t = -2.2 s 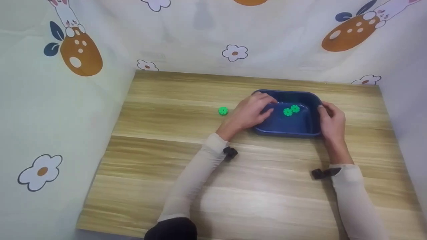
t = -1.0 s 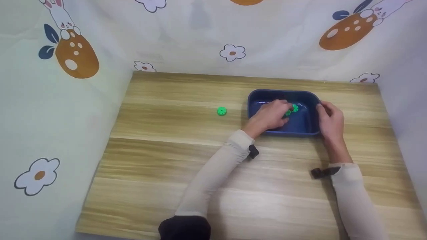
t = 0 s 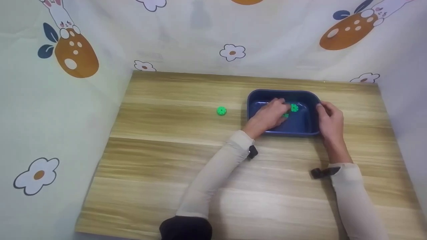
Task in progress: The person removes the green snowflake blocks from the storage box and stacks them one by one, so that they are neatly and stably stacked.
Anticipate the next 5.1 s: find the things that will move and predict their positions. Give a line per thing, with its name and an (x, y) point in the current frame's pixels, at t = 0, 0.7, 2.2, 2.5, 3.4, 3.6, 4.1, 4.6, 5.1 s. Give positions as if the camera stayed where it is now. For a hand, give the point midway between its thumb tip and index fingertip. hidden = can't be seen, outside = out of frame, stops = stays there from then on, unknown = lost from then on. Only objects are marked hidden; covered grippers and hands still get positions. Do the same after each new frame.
green snowflake block: (285, 115) (284, 113) (258, 105) (250, 105) (225, 106) (223, 106) (222, 109) stops
left hand: (284, 117) (284, 116) (260, 108) (250, 108) (226, 108) (224, 109) (221, 112) stops

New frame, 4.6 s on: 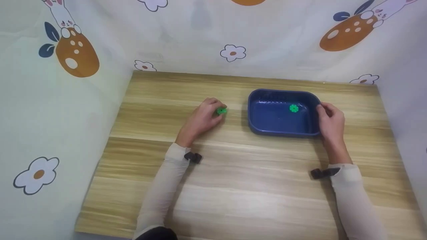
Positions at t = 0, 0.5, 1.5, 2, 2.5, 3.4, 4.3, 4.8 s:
green snowflake block: (294, 108) (294, 108) (294, 108) (294, 108) (294, 108) (294, 108) (290, 115) (288, 115)
left hand: (221, 113) (221, 113) (225, 109) (243, 110) (264, 111) (291, 116) (290, 116) (288, 118)

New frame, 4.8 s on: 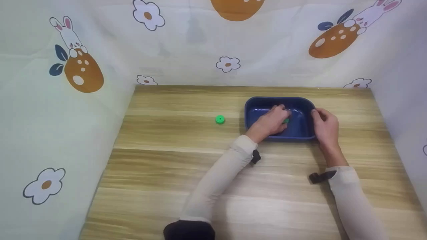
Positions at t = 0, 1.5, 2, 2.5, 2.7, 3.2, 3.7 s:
green snowflake block: (286, 121) (241, 112) (220, 113) (219, 117) stops
left hand: (285, 123) (243, 114) (223, 115) (219, 121) stops

